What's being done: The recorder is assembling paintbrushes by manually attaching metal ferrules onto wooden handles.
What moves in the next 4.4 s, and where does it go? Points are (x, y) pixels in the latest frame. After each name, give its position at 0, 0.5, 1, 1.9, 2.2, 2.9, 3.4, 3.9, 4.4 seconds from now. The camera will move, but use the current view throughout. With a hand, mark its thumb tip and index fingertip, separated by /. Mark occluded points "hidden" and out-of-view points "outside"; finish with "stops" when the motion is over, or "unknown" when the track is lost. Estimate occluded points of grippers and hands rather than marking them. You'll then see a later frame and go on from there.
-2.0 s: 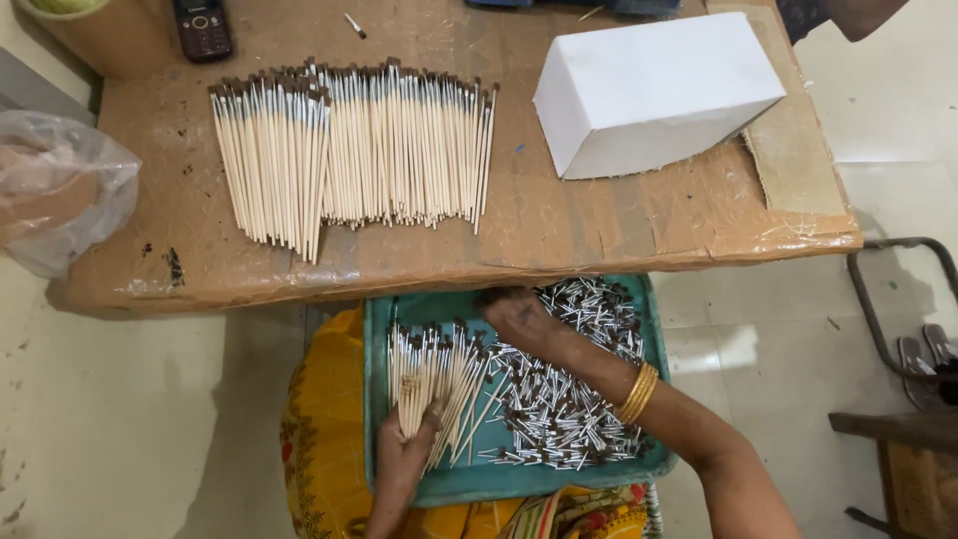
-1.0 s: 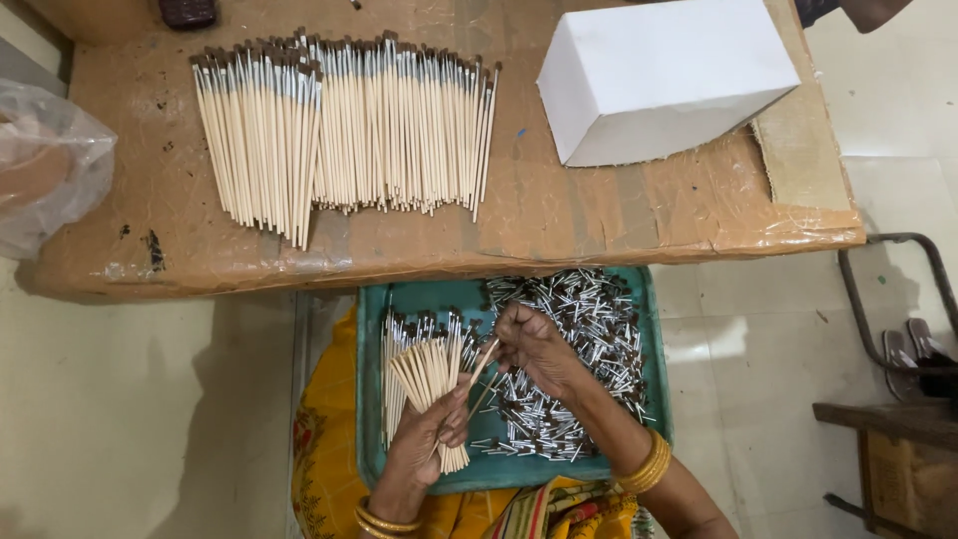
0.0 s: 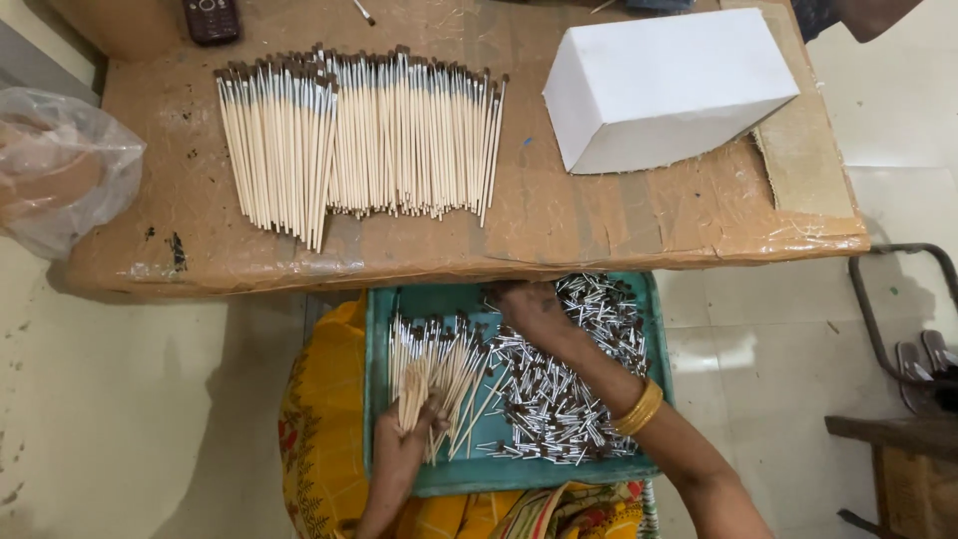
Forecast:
bundle of bare wooden handles: (412, 398) (435, 389) (475, 408) (433, 393) (434, 390) (405, 397) (430, 395) (441, 405) (417, 398)
left hand: (434, 402)/(442, 393) (465, 389)/(471, 378) (471, 409)/(471, 384) (463, 390)/(469, 381) (476, 391)/(474, 384) (432, 398)/(441, 395) (461, 392)/(465, 379) (439, 412)/(436, 388) (451, 399)/(450, 398)
right hand: (509, 304)/(505, 297) (506, 323)/(505, 322) (495, 343)/(502, 347) (498, 321)/(497, 320) (496, 336)/(503, 338) (469, 305)/(477, 321) (499, 326)/(499, 330) (456, 327)/(454, 323) (470, 311)/(469, 307)

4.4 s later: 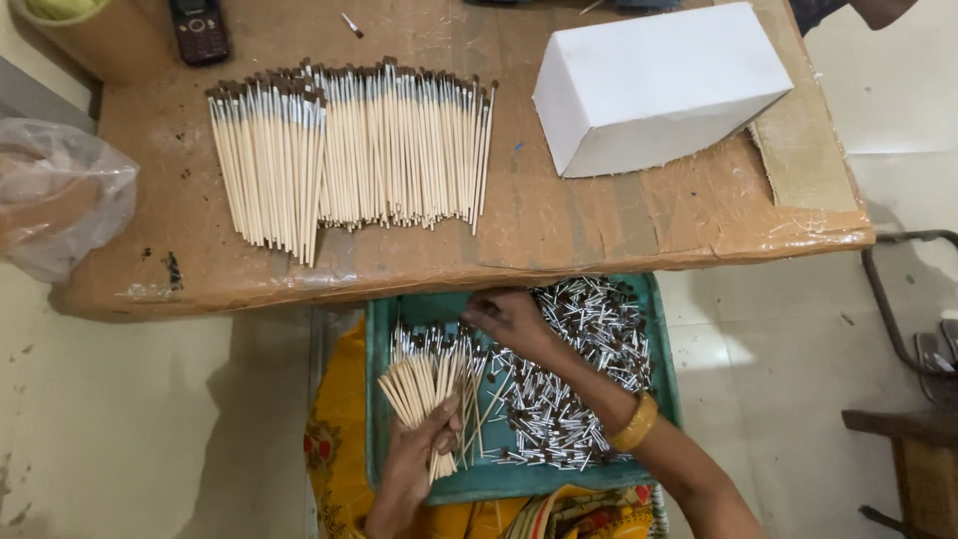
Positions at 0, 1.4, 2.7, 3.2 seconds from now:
bundle of bare wooden handles: (419, 404) (414, 405) (420, 404) (441, 389)
left hand: (452, 405)/(452, 404) (437, 407)/(448, 399) (439, 408)/(448, 405) (475, 390)/(477, 380)
right hand: (470, 316)/(469, 312) (503, 314)/(476, 303) (491, 313)/(501, 319) (511, 325)/(506, 329)

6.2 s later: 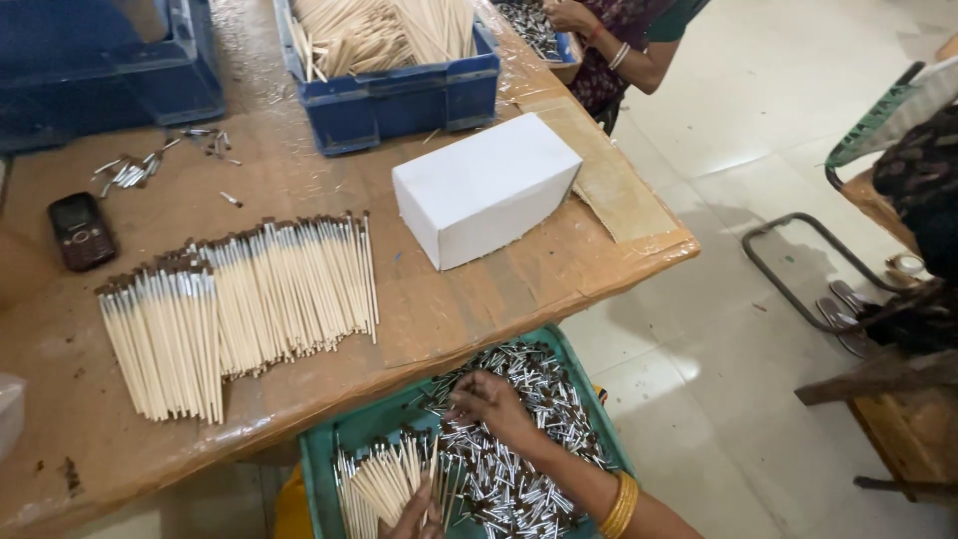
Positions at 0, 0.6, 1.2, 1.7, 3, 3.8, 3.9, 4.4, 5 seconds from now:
bundle of bare wooden handles: (395, 491) (399, 492) outside outside (397, 521) (364, 531) (359, 531) (331, 538) (433, 534)
small pile of assembled paintbrushes: (382, 476) (382, 476) (382, 476) (382, 476) (382, 476) (362, 510) (361, 512) (368, 505) (309, 490)
left hand: (426, 494)/(423, 476) (434, 502)/(437, 483) outside/(399, 529) outside (392, 521)/(381, 496) outside/(375, 523) (376, 535)/(377, 519) (356, 527)/(363, 516) outside/(435, 518)
right hand: (456, 394)/(456, 395) (447, 422)/(452, 425) (438, 447)/(438, 438) (403, 417)/(407, 414) (395, 437)/(407, 437) (409, 504)/(392, 506) (411, 501)/(395, 504) (406, 510)/(423, 498) (433, 437)/(428, 432)

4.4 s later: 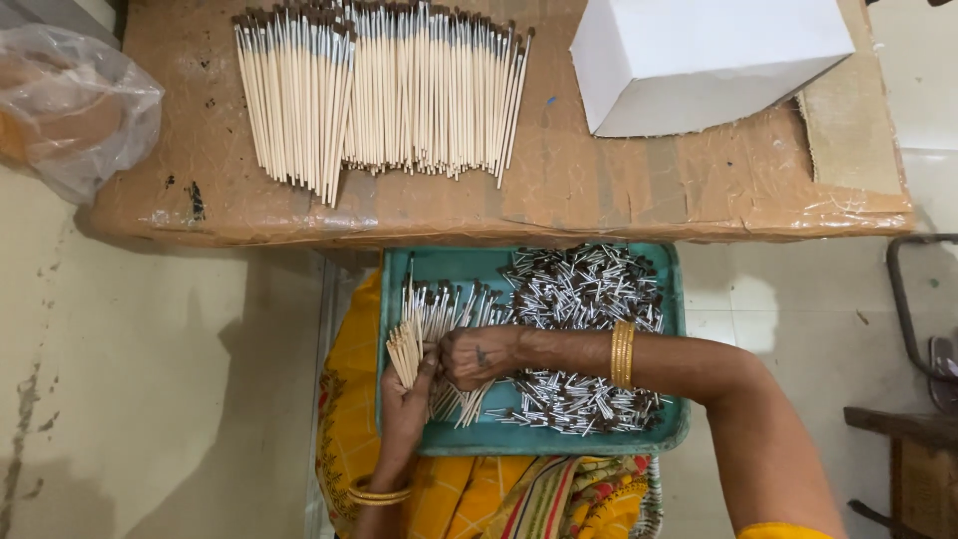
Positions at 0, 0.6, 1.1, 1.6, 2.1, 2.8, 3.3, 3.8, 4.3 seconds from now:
bundle of bare wooden handles: (406, 356) (491, 389) (483, 377) (445, 359) (466, 364) (442, 364) (414, 362) (458, 362) (444, 358)
small pile of assembled paintbrushes: (449, 344) (456, 322) stops
wooden brush handle: hidden hidden hidden (477, 361) (485, 331) (489, 342) (487, 368) hidden hidden
left hand: (431, 356)/(436, 350) (485, 403)/(496, 377) (478, 389)/(489, 372) (449, 369)/(452, 349) (466, 380)/(474, 366) (445, 381)/(443, 352) (439, 360)/(442, 352) (456, 377)/(455, 344) (456, 368)/(453, 345)
right hand: (464, 356)/(483, 354) (529, 309)/(525, 303) (511, 402)/(510, 401) (513, 324)/(509, 324) (498, 306)/(495, 306) (472, 293)/(472, 296) (477, 348)/(474, 351) (496, 368)/(490, 378) (478, 313)/(468, 308)

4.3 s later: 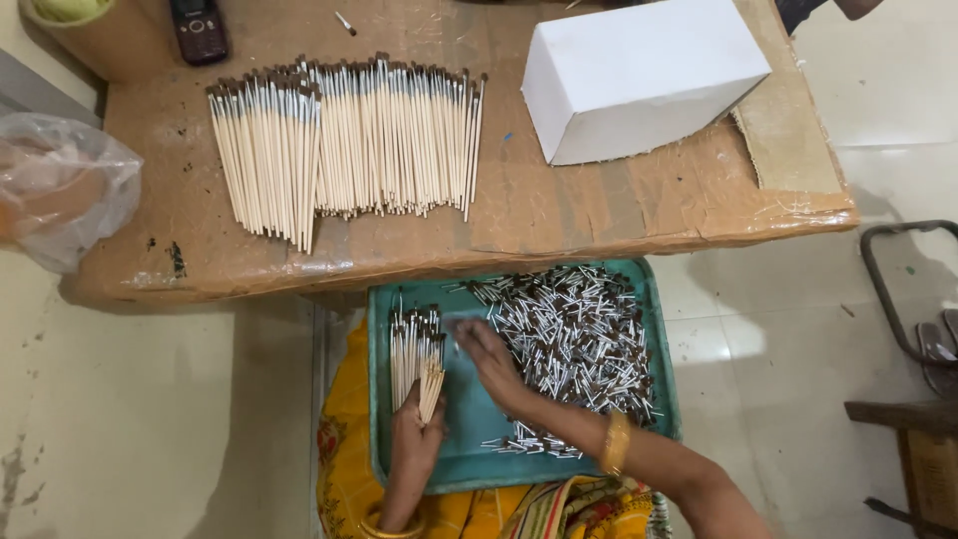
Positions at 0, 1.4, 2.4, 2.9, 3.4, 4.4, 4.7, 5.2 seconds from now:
bundle of bare wooden handles: (430, 391) (428, 395) (449, 402) (424, 390) (434, 386) (427, 391) stops
wooden brush handle: hidden hidden hidden (460, 366) (485, 370) hidden hidden hidden
left hand: (441, 399)/(437, 377) (459, 386)/(471, 377) (464, 413)/(463, 406) (453, 393)/(454, 386) (473, 393)/(473, 389) (456, 391)/(461, 376) (462, 393)/(472, 384) (432, 401)/(428, 378)
right hand: (458, 343)/(448, 339) (504, 312)/(499, 316) (511, 369)/(493, 357) (500, 327)/(499, 326) (502, 330)/(503, 339) (497, 330)/(493, 318) (501, 326)/(498, 327) (479, 338)/(478, 327)

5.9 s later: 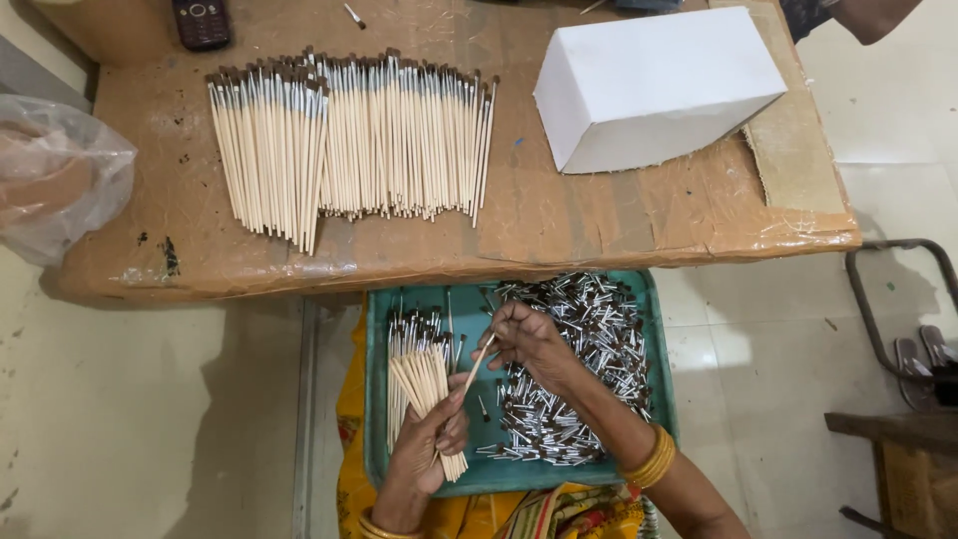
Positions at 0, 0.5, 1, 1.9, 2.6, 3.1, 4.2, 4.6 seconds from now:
bundle of bare wooden handles: (428, 401) (458, 420) (417, 400) (471, 423) (423, 397) (438, 397) (439, 396) (458, 409)
wooden brush handle: (474, 370) (469, 380) (472, 402) hidden hidden hidden hidden hidden
left hand: (457, 396)/(467, 380) (442, 424)/(451, 388) (437, 401)/(445, 403) (460, 423)/(465, 396) (457, 395)/(463, 380) (467, 399)/(474, 386) (465, 399)/(462, 402) (462, 410)/(457, 395)
right hand: (501, 322)/(497, 330) (485, 348)/(484, 354) (484, 311)/(484, 304) (492, 351)/(498, 358) (494, 323)/(494, 319) (503, 333)/(504, 336) (500, 331)/(498, 335) (483, 344)/(487, 350)

